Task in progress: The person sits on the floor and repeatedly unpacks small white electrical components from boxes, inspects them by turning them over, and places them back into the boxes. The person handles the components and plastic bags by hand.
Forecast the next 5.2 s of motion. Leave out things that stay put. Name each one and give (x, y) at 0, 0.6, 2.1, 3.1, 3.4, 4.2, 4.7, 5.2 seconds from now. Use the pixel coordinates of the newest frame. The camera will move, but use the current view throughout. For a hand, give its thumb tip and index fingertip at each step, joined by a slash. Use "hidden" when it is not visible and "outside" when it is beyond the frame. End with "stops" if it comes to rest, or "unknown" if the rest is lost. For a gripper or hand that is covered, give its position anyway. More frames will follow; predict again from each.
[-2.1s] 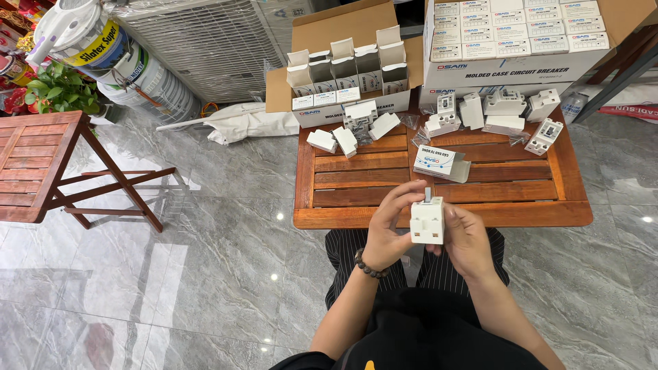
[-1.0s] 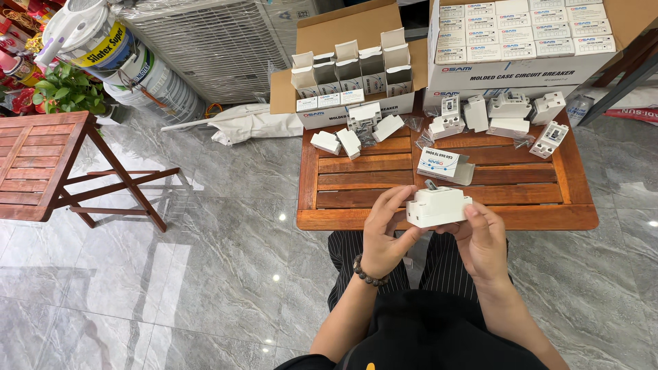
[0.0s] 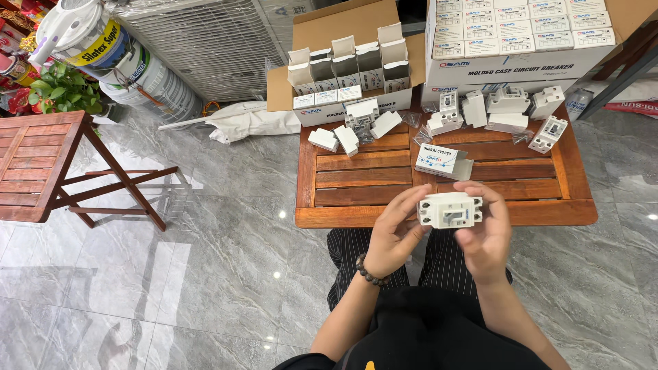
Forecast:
white circuit breaker: (449, 211) (454, 215) (423, 209) (401, 202) (410, 202) (406, 189) stops
small white printed product box: (439, 161) (439, 161) (439, 161) (436, 155) (430, 162) (408, 197) stops
left hand: (428, 223)/(423, 188) (435, 226)/(435, 197) (417, 221)/(406, 181) (401, 215)/(382, 193) (407, 216)/(391, 192) (404, 199)/(394, 180) (395, 194)/(391, 168) (397, 197)/(401, 182)
right hand: (459, 231)/(469, 190) (468, 214)/(470, 199) (430, 226)/(438, 195) (442, 161)/(451, 160) (443, 170)/(442, 164) (416, 203)/(413, 197) (418, 202)/(411, 196) (417, 203)/(417, 181)

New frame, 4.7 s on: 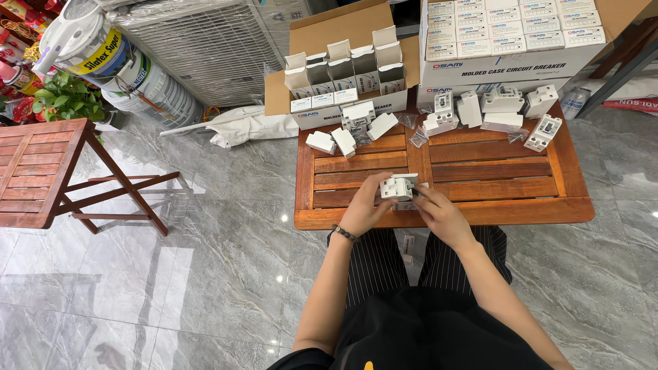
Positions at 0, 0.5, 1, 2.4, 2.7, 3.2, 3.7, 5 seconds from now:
white circuit breaker: (397, 188) (401, 190) (401, 195) (398, 180) (397, 163) stops
small white printed product box: (405, 197) (405, 198) (405, 199) (404, 183) (400, 165) stops
small clear bag of screws: (418, 138) (418, 138) (418, 138) (418, 138) (418, 138) (418, 138) (426, 150) (423, 236)
left hand: (394, 198)/(389, 172) (396, 200)/(400, 186) (398, 203)/(402, 193) (398, 190)/(402, 175) (400, 171)/(399, 155) (396, 188)/(390, 158) (400, 193)/(380, 158) (425, 224)/(426, 221)
right hand: (417, 206)/(410, 199) (417, 206)/(416, 184) (415, 206)/(409, 199) (410, 190)/(413, 181) (411, 171)/(411, 159) (438, 163)/(433, 143) (419, 159)/(422, 156) (432, 220)/(435, 205)

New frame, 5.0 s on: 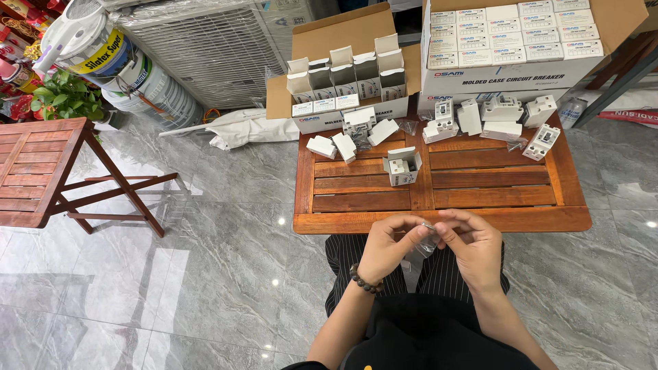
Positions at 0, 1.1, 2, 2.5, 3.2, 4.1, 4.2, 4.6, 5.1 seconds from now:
small clear bag of screws: (428, 239) (419, 218) (420, 225) (425, 224) (418, 200) hidden hidden hidden hidden
left hand: (430, 228)/(430, 224) (407, 216)/(413, 218) (419, 223)/(421, 213) (422, 223)/(424, 219) (416, 204)/(419, 192) (408, 177)/(415, 164) (407, 180)/(416, 166) (388, 172)/(393, 162) (395, 177)/(386, 157)
right hand: (436, 224)/(440, 209) (433, 220)/(440, 210) (435, 225)/(424, 216) (430, 224)/(434, 219) (432, 222)/(430, 209) (435, 218)/(430, 211) (429, 207)/(424, 201) (414, 169)/(424, 156) (410, 165)/(414, 155)

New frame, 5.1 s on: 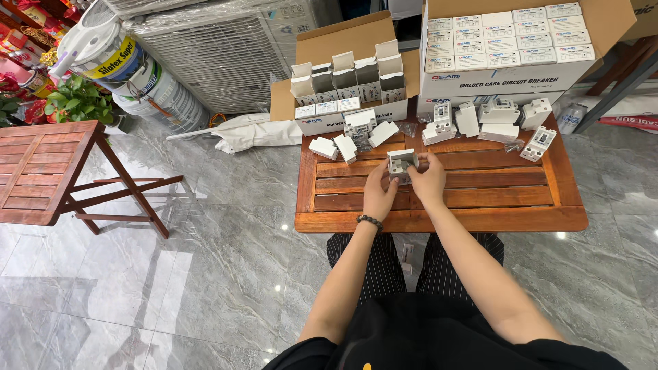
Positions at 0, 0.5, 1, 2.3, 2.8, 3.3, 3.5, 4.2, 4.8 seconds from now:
small white printed product box: (402, 168) (411, 193) (413, 194) (412, 196) (377, 106) (377, 97) (375, 101) stops
small white printed product box: (392, 87) (392, 87) (392, 87) (392, 87) (392, 87) (392, 87) (392, 87) (396, 82) (417, 164)
left hand: (395, 179)/(387, 159) (394, 189)/(400, 186) (399, 200)/(411, 190) (409, 208)/(408, 196) (366, 123)/(368, 101) (371, 106)/(378, 90) (371, 107)/(374, 102) (388, 89)/(394, 78) (404, 159)/(415, 149)
right hand: (411, 167)/(415, 158) (433, 189)/(424, 182) (423, 192)/(422, 185) (437, 186)/(423, 184) (434, 178)/(443, 171) (434, 179)/(443, 170) (434, 180)/(444, 169) (435, 178)/(444, 168) (414, 187)/(435, 162)

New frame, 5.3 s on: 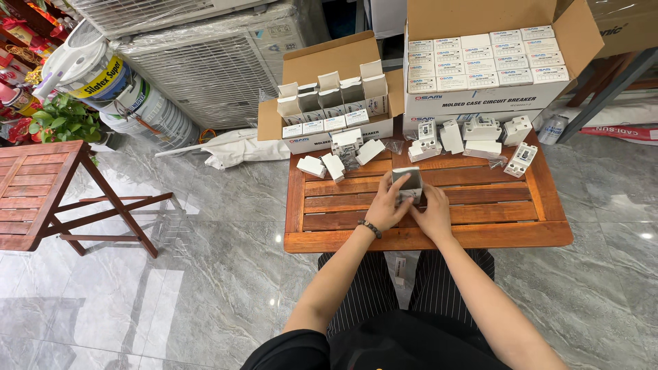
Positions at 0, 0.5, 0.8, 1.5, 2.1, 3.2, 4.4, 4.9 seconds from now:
white circuit breaker: (333, 166) (333, 166) (333, 166) (337, 177) (367, 204) (415, 227) (417, 252) (412, 241)
left hand: (411, 199)/(408, 174) (408, 182)/(394, 169) (357, 176)/(342, 155) (348, 190)/(343, 175) (367, 214)/(360, 200) (415, 245)/(410, 221) (435, 271)/(406, 238) (406, 252)/(404, 213)
right hand: (406, 201)/(417, 184) (405, 202)/(422, 180) (411, 201)/(425, 182) (414, 200)/(425, 185) (412, 203)/(421, 188) (427, 224)/(421, 208) (432, 267)/(430, 254) (430, 253)/(439, 231)

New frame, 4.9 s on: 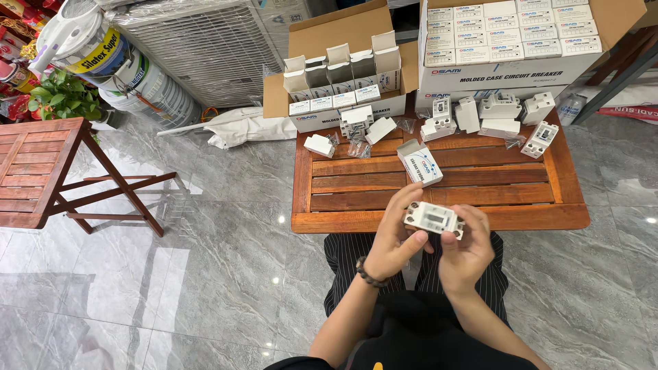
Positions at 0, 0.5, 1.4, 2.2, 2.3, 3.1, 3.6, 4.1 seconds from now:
white circuit breaker: (434, 220) (432, 222) (430, 220) (432, 223) (432, 223) (446, 233) (441, 232) (449, 241)
left hand: (425, 232)/(422, 192) (410, 222)/(415, 192) (439, 236)/(420, 193) (435, 234)/(420, 198) (434, 233)/(417, 195) (431, 243)/(420, 205) (431, 243)/(418, 203) (447, 253)/(440, 219)
right hand: (447, 234)/(457, 211) (430, 240)/(457, 205) (454, 221)/(444, 197) (464, 238)/(452, 209) (459, 236)/(453, 210) (491, 223)/(460, 232) (472, 226)/(442, 231) (458, 225)/(423, 228)

